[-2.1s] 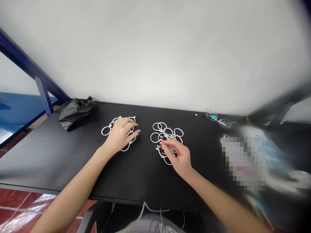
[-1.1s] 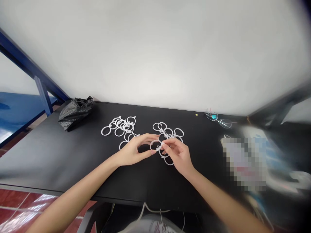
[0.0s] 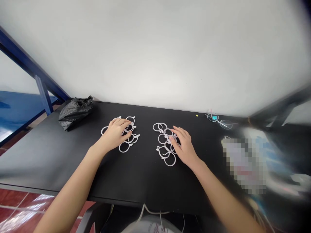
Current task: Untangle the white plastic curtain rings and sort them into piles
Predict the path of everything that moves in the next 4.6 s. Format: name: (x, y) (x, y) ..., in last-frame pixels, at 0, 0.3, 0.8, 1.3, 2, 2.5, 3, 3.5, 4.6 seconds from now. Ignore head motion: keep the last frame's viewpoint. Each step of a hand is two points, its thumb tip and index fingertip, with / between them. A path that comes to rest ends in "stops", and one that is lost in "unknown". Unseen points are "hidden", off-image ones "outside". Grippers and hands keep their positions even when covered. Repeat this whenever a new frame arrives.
white plastic curtain ring: (169, 133) (168, 135) (162, 142) (156, 141) (154, 147) (148, 146) (138, 138) (137, 138) (132, 138)
white plastic curtain ring: (162, 127) (162, 127) (162, 127) (162, 127) (162, 127) (162, 127) (162, 127) (164, 129) (153, 140)
left hand: (131, 131)/(133, 124) (133, 131)/(134, 123) (156, 145)/(159, 138) (155, 142)/(156, 150) (159, 153)/(158, 146) (155, 150)/(152, 142) (144, 138)/(144, 132) (145, 137)/(146, 132) (156, 136)/(157, 137)
right hand: (170, 138)/(169, 132) (168, 139)/(165, 133) (167, 148)/(161, 138) (164, 148)/(162, 144) (161, 152)/(159, 154) (174, 143)/(169, 134) (162, 140)/(160, 135) (163, 129)/(161, 131) (156, 147)/(159, 141)

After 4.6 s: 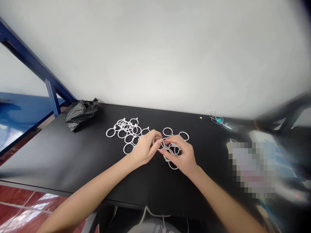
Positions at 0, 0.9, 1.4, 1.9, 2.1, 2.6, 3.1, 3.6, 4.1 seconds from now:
white plastic curtain ring: (158, 142) (156, 146) (154, 143) (151, 142) (150, 143) (149, 142) hidden hidden hidden
white plastic curtain ring: (168, 132) (168, 132) (168, 132) (168, 132) (168, 132) (167, 131) (163, 134) (159, 140) (156, 140)
left hand: (161, 139)/(161, 139) (161, 144)/(161, 144) (161, 140)/(159, 142) (158, 144)/(155, 140) (155, 142)/(155, 140) (157, 142)/(158, 140) (164, 145)/(162, 126) (163, 144)/(163, 137) (162, 143)/(161, 135)
right hand: (161, 150)/(163, 144) (164, 150)/(161, 151) (170, 139)/(168, 134) (167, 140)/(167, 133) (167, 139)/(167, 138) (168, 139)/(167, 137) (172, 138)/(170, 137) (168, 143)/(164, 142) (181, 133)/(177, 133)

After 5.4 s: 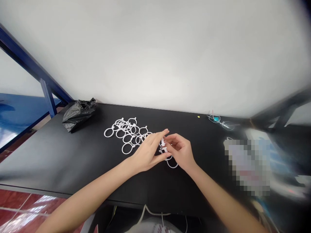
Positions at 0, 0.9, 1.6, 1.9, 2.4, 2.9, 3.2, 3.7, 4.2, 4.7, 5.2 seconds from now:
white plastic curtain ring: (163, 142) (157, 148) (147, 137) (147, 137) hidden hidden hidden hidden hidden hidden hidden
white plastic curtain ring: hidden (179, 142) (179, 142) (177, 139) (167, 145) (162, 143) (162, 142) (149, 135) (146, 135) hidden hidden
white plastic curtain ring: hidden (171, 139) (171, 139) (171, 139) (171, 139) (171, 139) (171, 139) (171, 139) (171, 139) (171, 136) (164, 143)
left hand: (170, 155)/(169, 131) (159, 149)/(157, 154) (156, 138)/(149, 135) (156, 139)/(150, 134) (169, 157)/(171, 139) (166, 149)/(165, 139) (166, 149)/(163, 141) (153, 134)/(152, 129) (147, 132)/(146, 127) (164, 147)/(165, 134) (167, 148)/(167, 140)
right hand: (163, 142)/(164, 142) (162, 148)/(160, 148) (181, 138)/(177, 134) (179, 135)/(177, 135) (165, 142)/(166, 142) (168, 144)/(164, 142) (168, 144)/(164, 143) (177, 133)/(176, 128) (168, 141)/(169, 129) (169, 138)/(169, 131) (169, 140)/(166, 140)

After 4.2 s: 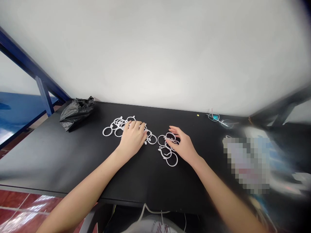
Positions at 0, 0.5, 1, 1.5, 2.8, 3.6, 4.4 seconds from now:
white plastic curtain ring: (171, 137) (170, 135) (163, 142) (160, 141) (145, 133) hidden hidden
left hand: (146, 130)/(145, 125) (163, 146)/(165, 133) (166, 147)/(166, 138) (164, 145)/(164, 139) (150, 131)/(147, 125) (162, 138)/(165, 136) (155, 131)/(159, 130)
right hand: (167, 140)/(169, 128) (168, 136)/(168, 129) (168, 138)/(165, 139) (168, 140)/(165, 139) (163, 145)/(164, 139) (161, 145)/(163, 136) (166, 140)/(164, 135)

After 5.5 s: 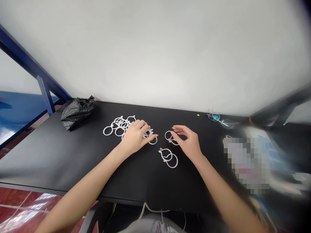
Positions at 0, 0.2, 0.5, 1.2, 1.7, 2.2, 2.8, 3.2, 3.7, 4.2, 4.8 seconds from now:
white plastic curtain ring: (170, 135) (170, 135) (171, 138) (167, 134) (170, 137) (164, 139) (160, 132) (160, 134) (155, 132) (159, 135) (159, 136)
white plastic curtain ring: (175, 140) (175, 140) (176, 139) (171, 134) (176, 132) (171, 135) (165, 137) (161, 144) (161, 144) (172, 138) (171, 137)
left hand: (157, 135)/(150, 131) (151, 131)/(149, 127) (154, 133)/(156, 129) (161, 143)/(166, 132) (163, 147)/(166, 132) (163, 140)/(164, 137) (162, 137)/(156, 138) (163, 140)/(158, 140) (160, 137)/(156, 138) (159, 132)/(161, 132) (158, 130)/(160, 135)
right hand: (172, 133)/(172, 128) (167, 141)/(168, 131) (168, 138)/(166, 133) (170, 135)/(169, 129) (180, 127)/(179, 128) (173, 131)/(172, 129) (165, 137)/(164, 133) (172, 129)/(173, 133) (161, 144)/(164, 135) (169, 140)/(168, 135) (165, 142)/(162, 140)

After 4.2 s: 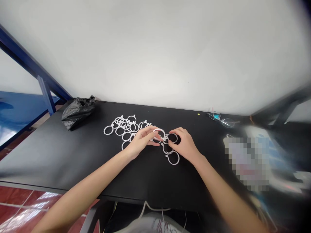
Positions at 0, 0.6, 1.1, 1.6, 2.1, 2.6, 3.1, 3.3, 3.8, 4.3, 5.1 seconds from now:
white plastic curtain ring: (159, 135) (160, 135) (156, 140) (157, 139) hidden hidden hidden hidden hidden hidden hidden
white plastic curtain ring: (173, 137) (172, 136) (172, 136) (173, 136) (163, 139) (161, 139) (156, 135) (156, 135) hidden hidden hidden
white plastic curtain ring: (168, 148) (168, 148) (168, 148) (168, 148) (168, 148) (168, 148) (168, 148) (168, 149) (168, 141) (164, 139) (162, 133)
white plastic curtain ring: (173, 158) (173, 158) (173, 158) (173, 158) (173, 158) (173, 158) (173, 158) (173, 158) (162, 144) (158, 142) (157, 139)
left hand: (159, 131)/(162, 131) (158, 129)/(160, 134) (163, 141)/(161, 140) (160, 143)/(158, 137) (166, 146)/(166, 133) (164, 144)/(165, 135) (154, 137)/(156, 128) (156, 136)/(159, 132) (167, 147)/(168, 138) (167, 148)/(168, 137) (163, 140)/(166, 132)
right hand: (169, 140)/(168, 134) (165, 141)/(162, 139) (162, 145)/(158, 147) (169, 139)/(168, 129) (165, 140)/(163, 137) (166, 139)/(164, 134) (165, 149)/(162, 146) (168, 144)/(164, 145) (167, 138)/(167, 135) (168, 138)/(165, 134) (164, 142)/(166, 137)

